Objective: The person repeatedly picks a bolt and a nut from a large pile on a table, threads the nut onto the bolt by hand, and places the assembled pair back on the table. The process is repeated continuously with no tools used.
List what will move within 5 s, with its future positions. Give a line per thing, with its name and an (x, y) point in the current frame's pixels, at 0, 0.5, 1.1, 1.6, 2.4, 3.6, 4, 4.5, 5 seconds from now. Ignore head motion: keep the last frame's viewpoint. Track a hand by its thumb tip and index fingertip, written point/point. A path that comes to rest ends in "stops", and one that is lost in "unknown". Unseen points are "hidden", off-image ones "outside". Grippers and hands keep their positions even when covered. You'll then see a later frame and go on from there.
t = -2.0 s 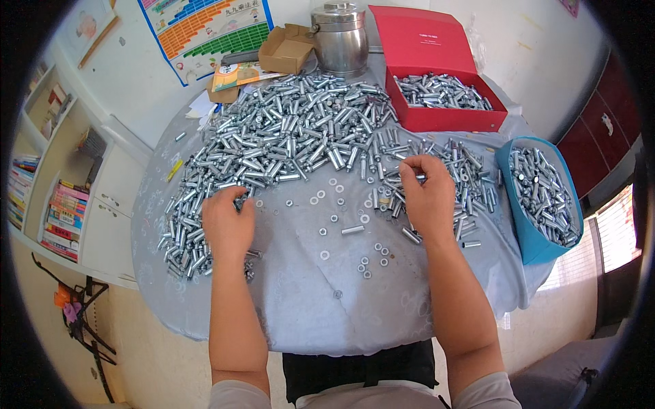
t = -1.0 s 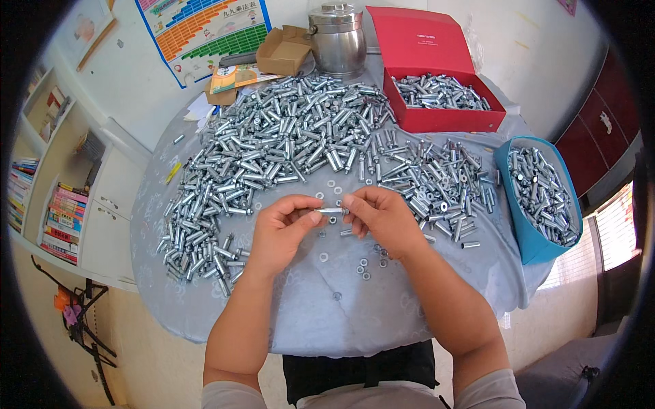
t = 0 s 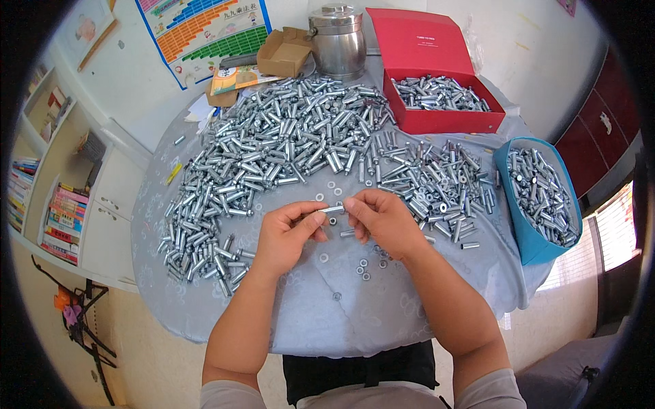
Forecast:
left hand: (321, 214)/(326, 206) (317, 209)/(324, 206) (304, 197)/(307, 226) (304, 199)/(309, 222) (309, 213)/(308, 212) (322, 220)/(323, 214) (318, 213)/(322, 212) stops
right hand: (347, 206)/(344, 204) (349, 205)/(343, 201) (343, 215)/(336, 202) (354, 195)/(349, 196) (356, 199)/(358, 201) (346, 204)/(343, 214) (345, 205)/(342, 205) stops

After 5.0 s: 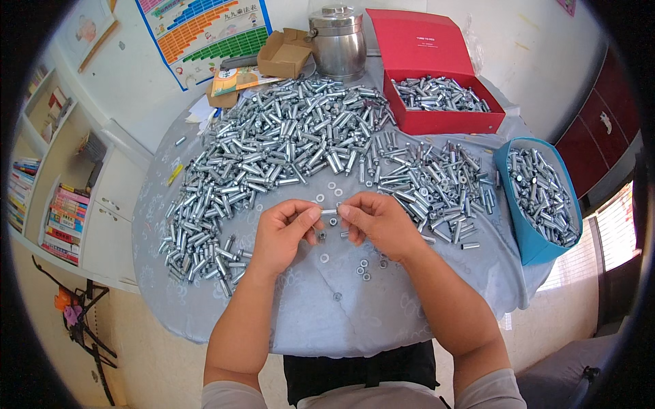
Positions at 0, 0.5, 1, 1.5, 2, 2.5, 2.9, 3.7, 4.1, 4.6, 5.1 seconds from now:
silver expansion bolt: (330, 212) (330, 211) (330, 209) (334, 211) (415, 171) hidden hidden hidden hidden hidden hidden
silver expansion bolt: hidden hidden hidden hidden (247, 203) (291, 202) (306, 213) (329, 213) stops
left hand: (315, 210)/(319, 211) (313, 209)/(318, 209) (320, 215)/(322, 207) (319, 216)/(320, 211) (250, 208)/(240, 197) (280, 195)/(284, 189) (310, 218)/(309, 196) (322, 220)/(323, 211) (316, 215)/(320, 212) stops
right hand: (343, 211)/(339, 208) (345, 210)/(341, 210) (348, 201)/(344, 209) (352, 202)/(347, 206) (409, 173)/(411, 163) (369, 193)/(371, 181) (352, 204)/(354, 200) (347, 204)/(346, 215) (344, 210)/(343, 207) stops

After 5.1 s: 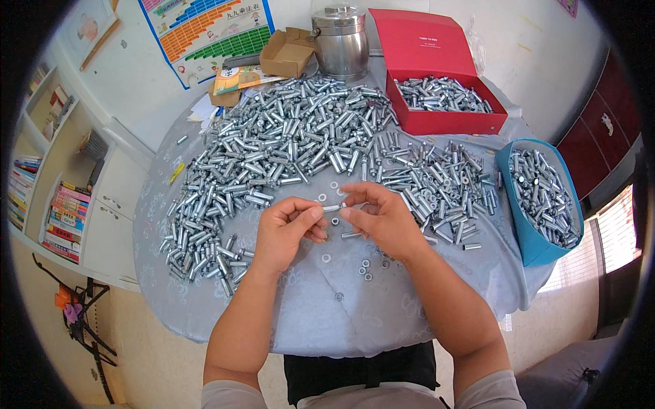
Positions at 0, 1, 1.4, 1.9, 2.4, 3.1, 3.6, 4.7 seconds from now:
silver expansion bolt: (332, 209) (332, 210) (327, 210) (333, 212) (339, 220) (431, 159) hidden hidden
silver expansion bolt: hidden hidden hidden hidden hidden (256, 201) (255, 210) (333, 208)
left hand: (317, 210)/(320, 208) (316, 205)/(319, 215) (309, 200)/(313, 224) (317, 205)/(320, 219) (322, 212)/(325, 212) (249, 211)/(247, 195) (261, 213)/(257, 207) (318, 210)/(321, 206)
right hand: (346, 207)/(343, 203) (345, 211)/(341, 206) (345, 215)/(342, 203) (345, 211)/(341, 204) (347, 208)/(346, 211) (425, 164)/(431, 155) (388, 179)/(394, 168) (344, 211)/(343, 208)

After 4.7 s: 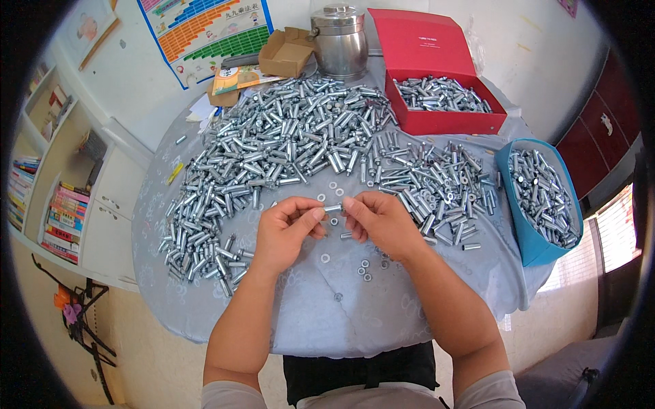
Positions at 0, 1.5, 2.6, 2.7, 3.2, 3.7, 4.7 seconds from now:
silver expansion bolt: (333, 209) (332, 207) (407, 163) (405, 172) hidden hidden hidden
silver expansion bolt: hidden hidden (272, 210) (279, 204) (309, 215) (323, 217) (331, 210)
left hand: (317, 210)/(320, 206) (316, 210)/(319, 204) (268, 223)/(261, 214) (276, 218)/(270, 208) (304, 208)/(312, 195) (322, 228)/(321, 207) (322, 216)/(325, 208)
right hand: (343, 211)/(342, 209) (349, 205)/(347, 203) (410, 171)/(415, 161) (399, 176)/(403, 166) (360, 197)/(361, 192) (342, 210)/(346, 212) (347, 200)/(346, 214)

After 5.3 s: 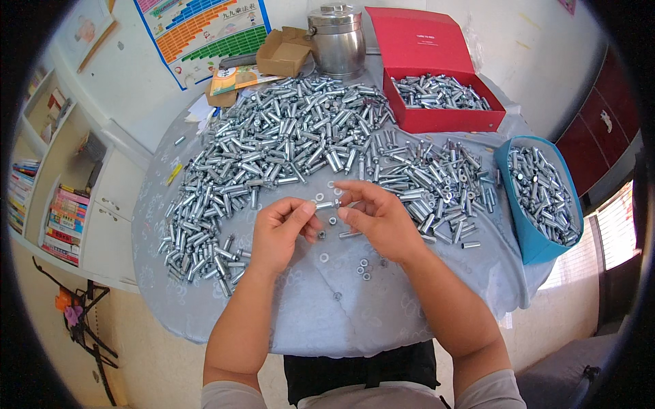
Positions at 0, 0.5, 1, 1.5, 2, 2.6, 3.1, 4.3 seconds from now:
silver expansion bolt: (326, 206) (330, 206) (329, 205) (330, 207) (329, 206) (331, 211) (332, 211) (392, 177)
left hand: (311, 207)/(316, 210) (315, 206)/(319, 212) (315, 206)/(320, 206) (314, 206)/(320, 205) (314, 206)/(319, 205) (320, 210)/(325, 210) (322, 215)/(325, 205) (243, 284)/(245, 256)
right hand: (343, 203)/(340, 205) (343, 205)/(340, 203) (343, 206)/(341, 202) (343, 208)/(340, 203) (344, 210)/(342, 205) (344, 206)/(341, 208) (349, 200)/(346, 204) (387, 180)/(390, 172)

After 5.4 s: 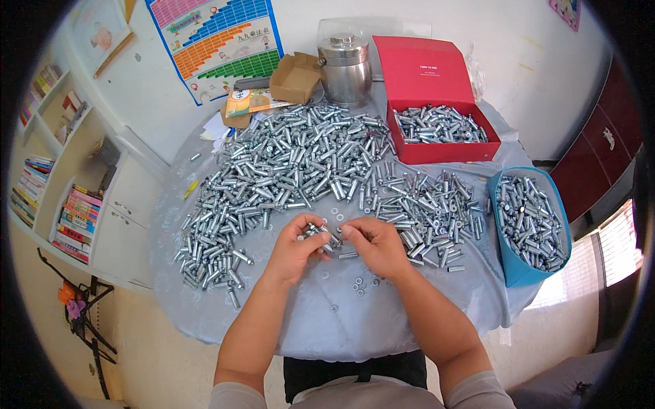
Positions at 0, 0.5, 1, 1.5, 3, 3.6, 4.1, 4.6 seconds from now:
handful of silver expansion bolts: (318, 239) (307, 254) (315, 267) stops
silver expansion bolt: hidden (327, 247) (328, 247) (341, 239) (340, 231) stops
left hand: (325, 236)/(324, 227) (314, 249)/(314, 236) (322, 251)/(320, 240) (334, 243)/(332, 235) (323, 234)/(329, 226) (322, 231)/(328, 226) (320, 230)/(327, 225) (324, 235)/(329, 224)
right hand: (347, 232)/(345, 227) (350, 233)/(350, 228) (351, 230)/(352, 227) (351, 225)/(356, 237) (351, 229)/(348, 227) stops

